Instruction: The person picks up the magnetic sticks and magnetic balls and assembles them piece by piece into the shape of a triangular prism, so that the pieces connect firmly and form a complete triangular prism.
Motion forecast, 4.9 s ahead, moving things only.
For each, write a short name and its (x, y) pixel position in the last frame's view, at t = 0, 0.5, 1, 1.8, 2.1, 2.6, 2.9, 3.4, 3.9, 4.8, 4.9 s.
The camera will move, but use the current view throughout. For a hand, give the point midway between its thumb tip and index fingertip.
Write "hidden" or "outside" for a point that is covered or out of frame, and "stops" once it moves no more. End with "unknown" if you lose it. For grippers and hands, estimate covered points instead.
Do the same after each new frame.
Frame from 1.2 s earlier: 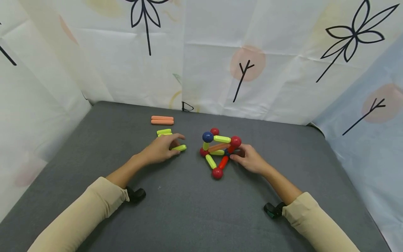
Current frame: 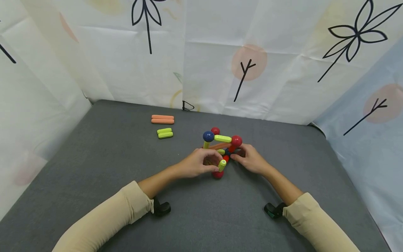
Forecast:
red magnetic ball: (215, 131) (215, 131) (215, 131) (205, 123) (209, 121) (225, 159) stops
long orange magnetic stick: (163, 121) (163, 121) (163, 121) (163, 121) (163, 121) (163, 121) (163, 121) (163, 121) (163, 121) (173, 112) (175, 114)
left hand: (220, 167) (200, 152) (207, 130) (206, 119) (208, 118) (228, 155) (226, 156) (196, 125) (163, 114) (170, 113) (174, 114)

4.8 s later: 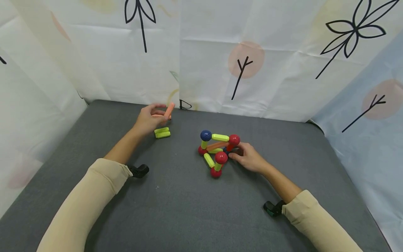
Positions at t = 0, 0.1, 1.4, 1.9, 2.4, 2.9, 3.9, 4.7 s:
red magnetic ball: (221, 157) (221, 157) (221, 157) (221, 157) (221, 157) (221, 157) (221, 157) (230, 162)
long orange magnetic stick: (169, 111) (170, 114) (209, 155) (209, 158) stops
short lime magnetic stick: (163, 134) (163, 134) (163, 134) (165, 136) (166, 137) (193, 150) (215, 148) (216, 149)
left hand: (166, 113) (170, 114) (209, 154) (180, 138) (166, 136) (190, 143) (209, 142) (212, 146)

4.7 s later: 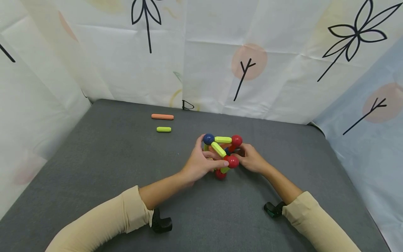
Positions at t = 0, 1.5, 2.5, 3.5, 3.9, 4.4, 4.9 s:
magnetic stick and ball structure: (222, 152) (222, 150) (215, 144) stops
short lime magnetic stick: (225, 169) (218, 164) hidden (201, 144) stops
red magnetic ball: (233, 162) (226, 158) (203, 141) (204, 136) stops
short lime magnetic stick: (219, 149) (218, 147) (214, 130) stops
long orange magnetic stick: (162, 116) (162, 116) (162, 116) (162, 116) (166, 116) (167, 123) (193, 155)
left hand: (215, 146) (220, 152) (201, 140) (160, 109) (162, 113) (166, 120) (193, 154)
right hand: (229, 152) (228, 152) (223, 158) stops

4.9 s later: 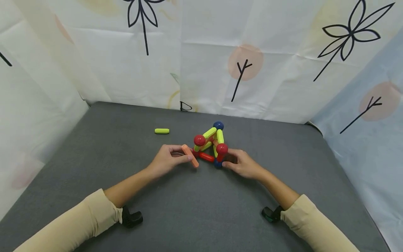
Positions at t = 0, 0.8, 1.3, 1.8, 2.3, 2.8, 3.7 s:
long orange magnetic stick: (190, 156) (207, 152) (207, 151) (209, 149) stops
short lime magnetic stick: (162, 131) (162, 131) (162, 131) (162, 131) (162, 131) (162, 131) (207, 139)
left hand: (190, 155) (208, 153) (209, 154) (210, 152) (198, 155) (160, 129) (206, 135)

